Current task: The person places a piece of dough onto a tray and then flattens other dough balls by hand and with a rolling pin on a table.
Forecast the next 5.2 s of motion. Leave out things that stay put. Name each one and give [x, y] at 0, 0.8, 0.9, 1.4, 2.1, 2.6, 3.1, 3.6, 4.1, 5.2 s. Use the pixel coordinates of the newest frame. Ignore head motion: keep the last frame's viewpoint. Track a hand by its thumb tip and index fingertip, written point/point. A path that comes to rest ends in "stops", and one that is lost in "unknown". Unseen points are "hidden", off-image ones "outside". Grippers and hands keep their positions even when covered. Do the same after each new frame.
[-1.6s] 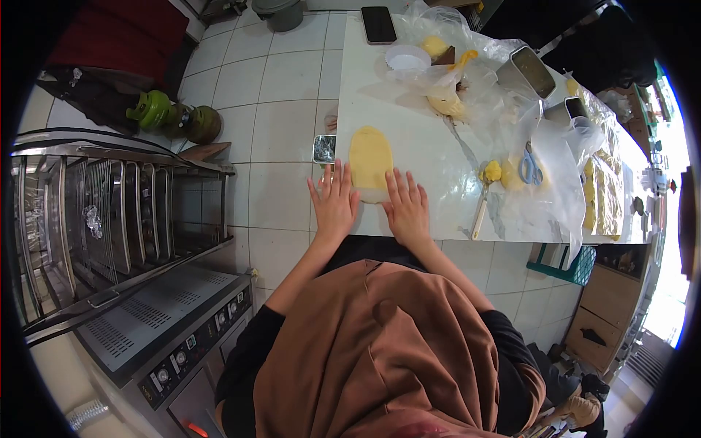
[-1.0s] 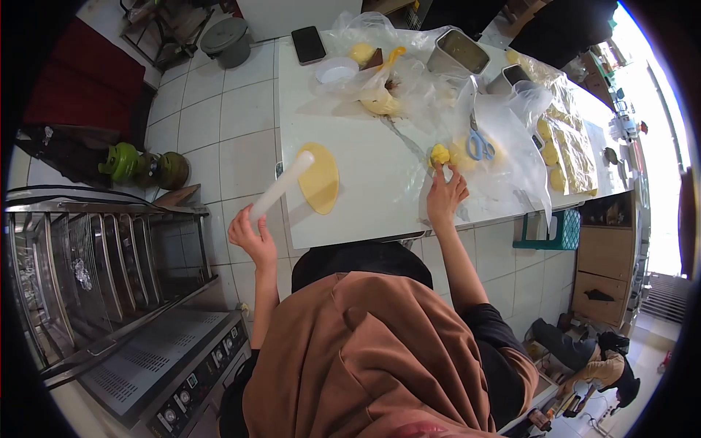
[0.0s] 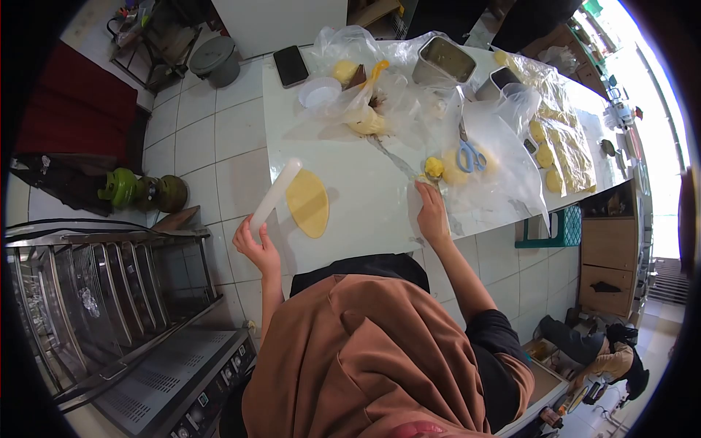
white rolling pin: [274, 195] [266, 196] [266, 198] [275, 192] [276, 189] [268, 191] [281, 193] [272, 191] [326, 189] [357, 168]
yellow dough piece: [485, 164] [485, 164] [485, 164] [485, 164] [485, 164] [485, 163] [496, 162] [471, 223] [355, 198] [359, 187]
translucent plastic sheet: [504, 166] [504, 166] [504, 166] [504, 166] [509, 146] [509, 142] [506, 133] [498, 158] stops
left hand: [262, 224]/[251, 216] [258, 224]/[247, 217] [259, 225]/[248, 218] [267, 216]/[258, 208] [271, 210]/[260, 202] [263, 216]/[253, 210] [274, 214]/[264, 206] [263, 215]/[254, 208] [305, 210]/[295, 196] [337, 159]/[338, 155]
right hand: [427, 207]/[420, 181] [356, 198]/[361, 171] [353, 223]/[354, 194] [396, 229]/[391, 221] [516, 158]/[510, 148] [483, 173]/[493, 158] [490, 170]/[495, 158] [482, 241]/[462, 210] [365, 208]/[371, 171] [375, 151]/[385, 160]

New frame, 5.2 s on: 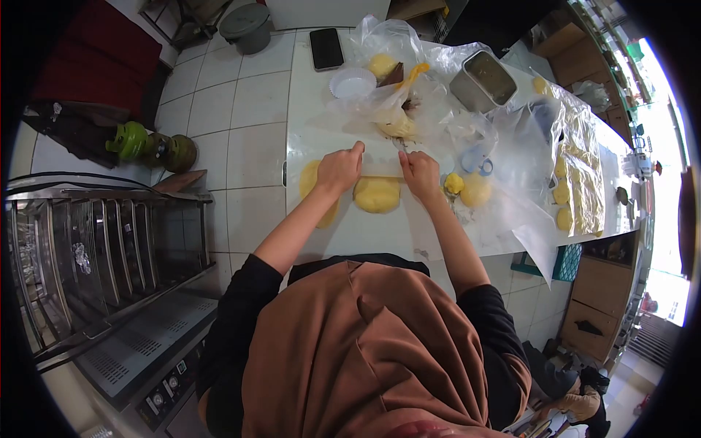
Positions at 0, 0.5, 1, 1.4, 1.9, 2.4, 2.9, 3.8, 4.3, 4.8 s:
white rolling pin: [378, 171] [373, 191] [372, 241] [358, 260] [295, 207] [282, 202] [251, 166] [338, 182] [373, 177] [369, 161]
yellow dough piece: [377, 192] [377, 194] [377, 206] [372, 205] [387, 224] [374, 197] stops
left hand: [359, 158]/[361, 154] [354, 152]/[353, 136] [354, 249]/[362, 233] [334, 263]/[342, 252] [281, 239]/[273, 221] [272, 233]/[264, 217] [257, 202]/[254, 186] [318, 210]/[315, 192] [354, 170]/[349, 143] [356, 148]/[347, 151]
right hand: [399, 157]/[408, 168] [387, 160]/[397, 146] [402, 239]/[407, 211] [373, 198]/[373, 184] [385, 215]/[379, 206] [372, 249]/[372, 222] [630, 203]/[628, 190] [396, 193]/[414, 153] [394, 169]/[410, 146] [382, 160]/[394, 154]

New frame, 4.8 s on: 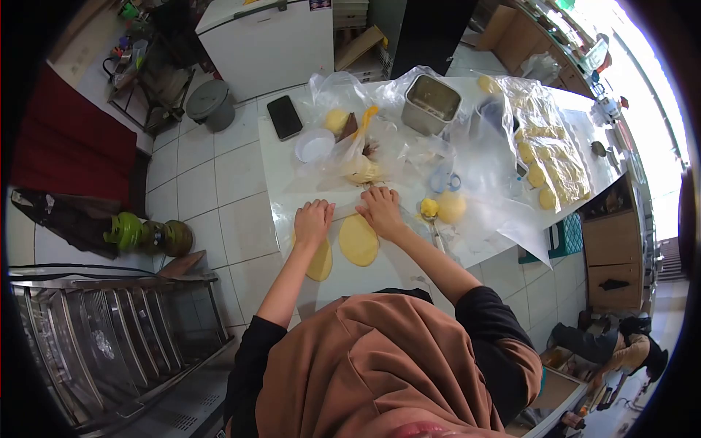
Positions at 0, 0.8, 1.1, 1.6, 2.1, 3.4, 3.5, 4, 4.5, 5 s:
white rolling pin: [346, 211] [350, 232] [363, 260] [349, 274] [301, 248] [324, 227] [338, 242] [327, 218] [328, 216] [339, 245]
left hand: [332, 203]/[325, 207] [331, 203]/[322, 190] [353, 253]/[336, 231] [327, 295]/[328, 281] [278, 272]/[277, 257] [321, 231]/[308, 223] [331, 251]/[319, 232] [308, 199]/[297, 185] [316, 229]/[312, 216] [321, 229]/[308, 210]
right hand: [357, 208]/[366, 199] [353, 199]/[357, 187] [373, 251]/[376, 227] [416, 232]/[417, 211] [339, 238]/[335, 204] [337, 225]/[349, 215] [349, 238]/[359, 226] [338, 192]/[344, 190] [351, 220]/[344, 207] [348, 215]/[350, 198]

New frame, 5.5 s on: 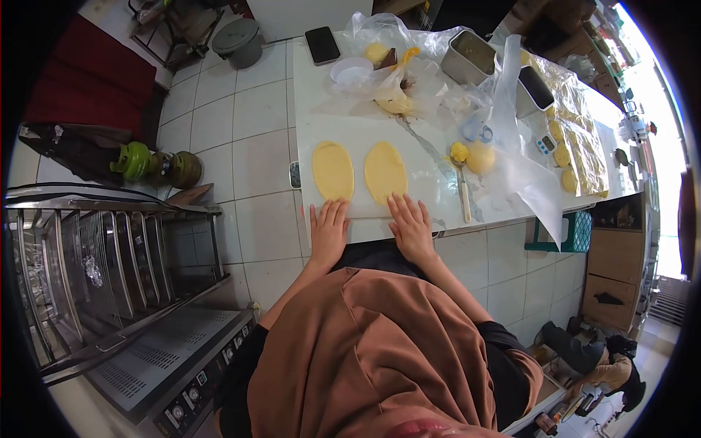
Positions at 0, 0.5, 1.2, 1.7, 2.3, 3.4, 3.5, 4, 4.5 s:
white rolling pin: [365, 210] [336, 189] [297, 141] [285, 136] [304, 136] [295, 143] [297, 143] [300, 141] [286, 136]
yellow dough piece: [480, 158] [480, 158] [480, 158] [480, 158] [480, 153] [430, 193] stops
translucent plastic sheet: [513, 151] [513, 151] [539, 129] [550, 132] [506, 151] [506, 151] [506, 151] [504, 160] [574, 113]
left hand: [345, 222]/[345, 202] [309, 218]/[300, 205] [287, 175]/[272, 167] [284, 168]/[269, 163] [298, 167]/[284, 159] [293, 173]/[280, 166] [294, 173]/[281, 166] [298, 171]/[285, 162] [292, 167]/[278, 159]
right hand: [392, 224]/[391, 199] [484, 183]/[503, 186] [530, 107]/[533, 107] [547, 114]/[546, 113] [478, 164]/[486, 138] [434, 205]/[426, 169] [432, 211]/[422, 175] [474, 178]/[478, 164] [582, 121]/[584, 123]

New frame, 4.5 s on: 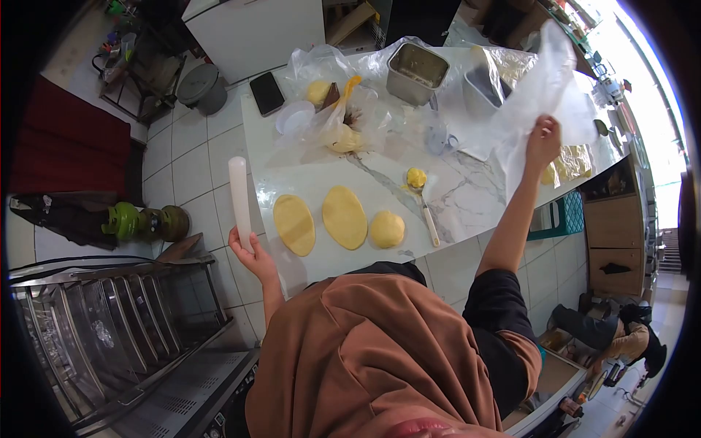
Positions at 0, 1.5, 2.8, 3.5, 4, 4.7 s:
white rolling pin: [240, 204] [237, 214] [241, 211] [255, 217] [379, 211] [385, 176]
yellow dough piece: [387, 230] [387, 230] [387, 230] [399, 216] [396, 207] [395, 195]
white-handled spoon with butter: [425, 205] [485, 184] stops
translucent plastic sheet: [531, 109] [494, 97] stops
left hand: [250, 232]/[237, 226] [247, 241]/[236, 236] [252, 240]/[240, 235] [262, 244]/[249, 239] [349, 230]/[351, 213] [356, 155]/[346, 143]
right hand: [542, 115]/[545, 117] [460, 193]/[463, 176] [394, 209]/[399, 179] [402, 229]/[392, 204] [407, 220]/[419, 181] [398, 145]/[404, 144]

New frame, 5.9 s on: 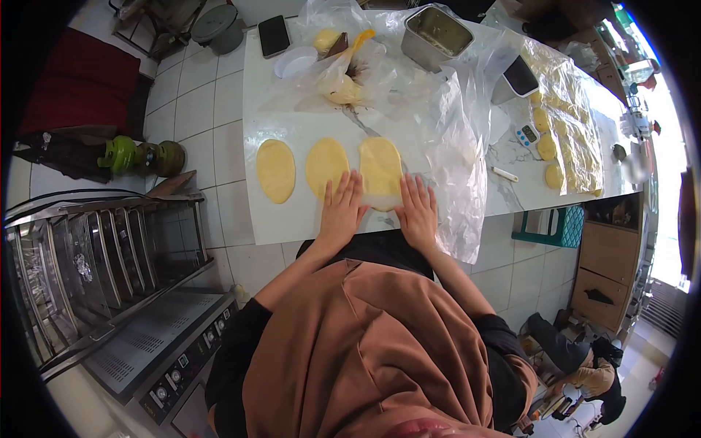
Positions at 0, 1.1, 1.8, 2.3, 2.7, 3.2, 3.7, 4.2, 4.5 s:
white rolling pin: [379, 201] [274, 164] [280, 160] [304, 162] [325, 159] [308, 152] [313, 144] [308, 149] [352, 155]
yellow dough piece: [380, 172] [380, 175] [389, 143] [377, 159] stops
translucent plastic sheet: [460, 148] [460, 148] [460, 148] [460, 148] [462, 157] [520, 118] [498, 69] [481, 89] [480, 72]
left hand: [364, 204]/[364, 180] [254, 202]/[244, 187] [259, 193]/[250, 178] [277, 194]/[273, 177] [294, 185]/[291, 169] [279, 189]/[273, 172] [284, 179]/[279, 161] [280, 184]/[275, 165] [323, 172]/[329, 152]
right hand: [400, 204]/[405, 178] [371, 163]/[373, 150] [400, 131]/[394, 123] [401, 208]/[395, 176] [472, 175]/[472, 157] [538, 97]/[535, 86] [519, 47]/[522, 39] [471, 41]/[483, 28] [393, 146]/[389, 107]

